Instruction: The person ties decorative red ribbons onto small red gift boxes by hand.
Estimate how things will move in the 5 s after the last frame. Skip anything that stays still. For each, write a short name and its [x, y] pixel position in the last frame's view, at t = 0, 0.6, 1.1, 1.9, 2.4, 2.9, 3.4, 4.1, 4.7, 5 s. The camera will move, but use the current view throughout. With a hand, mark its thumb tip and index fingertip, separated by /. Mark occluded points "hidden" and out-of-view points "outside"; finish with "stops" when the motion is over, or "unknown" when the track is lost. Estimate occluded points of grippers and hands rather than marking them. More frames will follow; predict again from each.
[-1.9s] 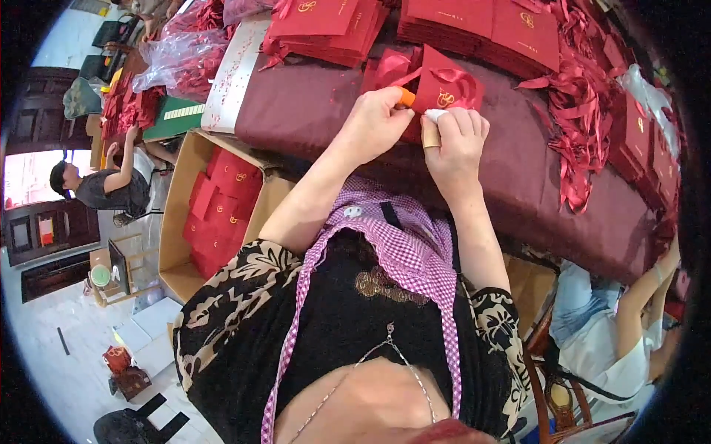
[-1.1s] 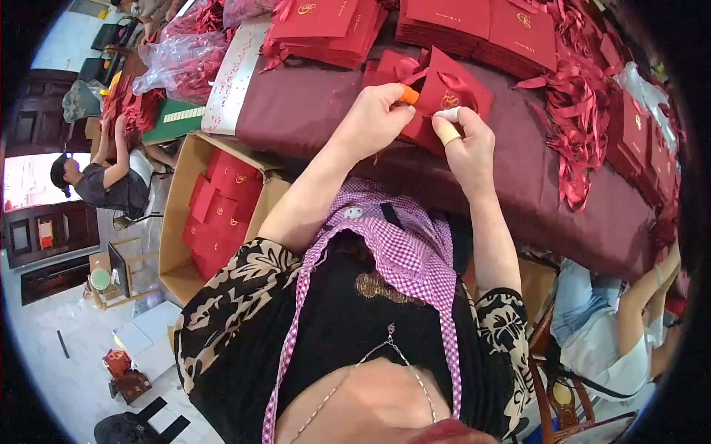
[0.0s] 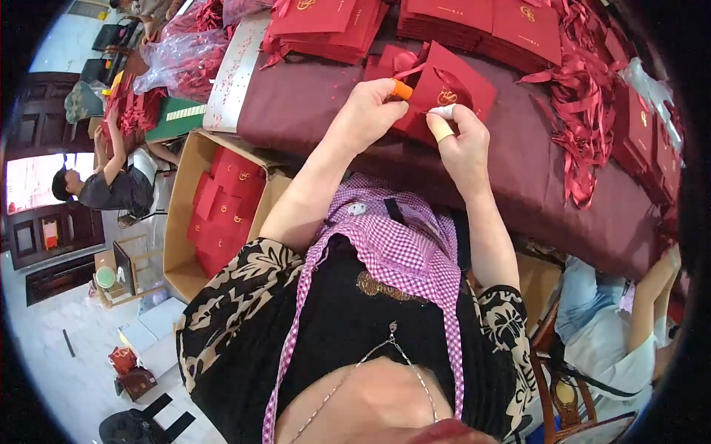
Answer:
red paper gift bag with gold logo: [447, 93] [449, 95] [449, 96] [460, 107] [451, 150] [443, 185] [438, 211] [430, 168] [443, 169] [439, 179]
red satin ribbon: [451, 82] [454, 84] [445, 84] [440, 84] [440, 111] [444, 127] [422, 159] [429, 121] [440, 130] [445, 120]
left hand: [406, 106]/[414, 97] [410, 108]/[416, 99] [415, 106]/[415, 99] [422, 115]/[435, 110] [425, 126]/[435, 115] [425, 139]/[440, 125] [393, 110]/[399, 99] [421, 161]/[429, 133] [422, 165]/[423, 132] [422, 162]/[430, 136]
right hand: [431, 115]/[437, 114] [428, 113]/[436, 114] [427, 119]/[432, 119] [444, 136]/[454, 121] [462, 128]/[452, 101] [450, 159]/[453, 142] [451, 199]/[459, 187] [447, 151]/[452, 141] [466, 138]/[481, 128] [473, 122]/[479, 124]

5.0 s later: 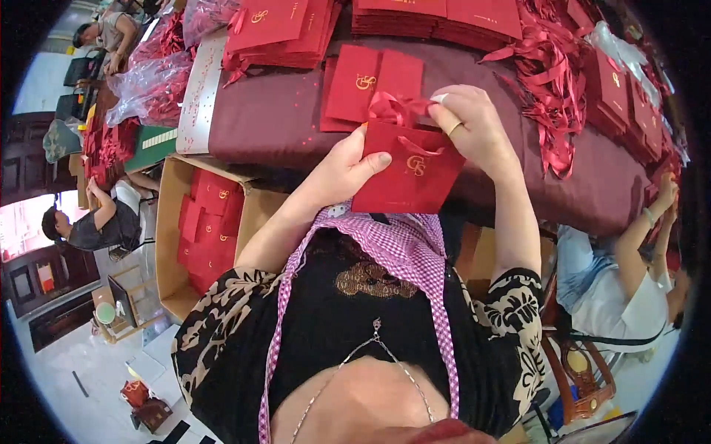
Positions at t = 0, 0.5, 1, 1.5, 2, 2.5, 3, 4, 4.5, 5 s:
red paper gift bag with gold logo: [409, 169] [402, 160] [349, 81] outside [283, 19] [284, 6] [291, 16] [300, 25] [296, 42] [301, 40]
red satin ribbon: [407, 109] [401, 115] [254, 63] [139, 31] [235, 15] outside [245, 8] [257, 16] hidden hidden
stack of red gift bags with ribbons: [281, 33] [281, 33] [281, 33] [281, 33] [281, 33] [278, 31] [286, 35] [295, 38] [294, 51] [300, 50]
left hand: [389, 154]/[395, 127] [374, 134]/[383, 111] [280, 91]/[293, 72] [156, 58]/[157, 54] [265, 17]/[250, 23] [261, 0]/[250, 7] [263, 15]/[250, 13] [275, 27]/[263, 9] [284, 39]/[286, 16] [284, 40]/[286, 20]
right hand: [435, 107]/[442, 107] [458, 97]/[469, 101] [400, 124]/[364, 90] outside [322, 16]/[293, 17] [328, 5]/outside [323, 9]/outside [328, 17]/[332, 5] [298, 32]/[297, 15] [301, 27]/[298, 13]

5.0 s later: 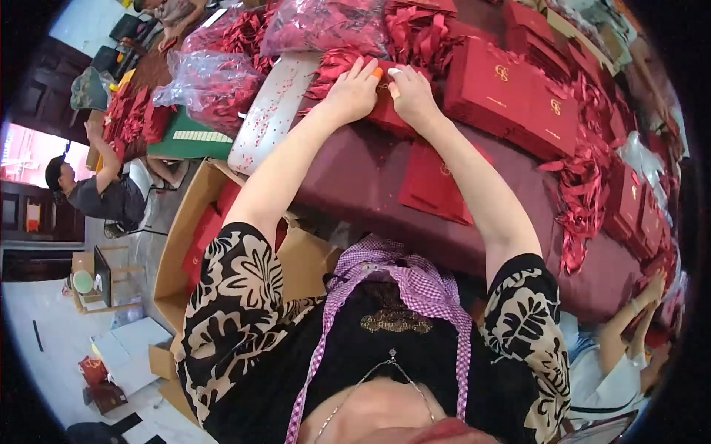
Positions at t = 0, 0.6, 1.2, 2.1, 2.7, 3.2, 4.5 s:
red paper gift bag with gold logo: [386, 98] [391, 84] [395, 87] [402, 85] [393, 87] stops
red paper gift bag with gold logo: [440, 180] [440, 180] [440, 180] [440, 180] [460, 180] [460, 190] [462, 229]
red satin ribbon: hidden hidden hidden hidden [564, 165] [544, 176] [533, 205]
left hand: [370, 91]/[377, 71] [373, 85]/[375, 60] [379, 126]/[379, 75] [392, 112]/[391, 67] [438, 174]/[423, 152] [434, 174]/[423, 158] [445, 201]/[448, 186]
right hand: [392, 86]/[393, 70] [415, 53]/[410, 47] [421, 58]/[418, 59] [489, 139]/[482, 127] [543, 176]/[542, 165] [515, 188]/[515, 184] [470, 211]/[476, 208]

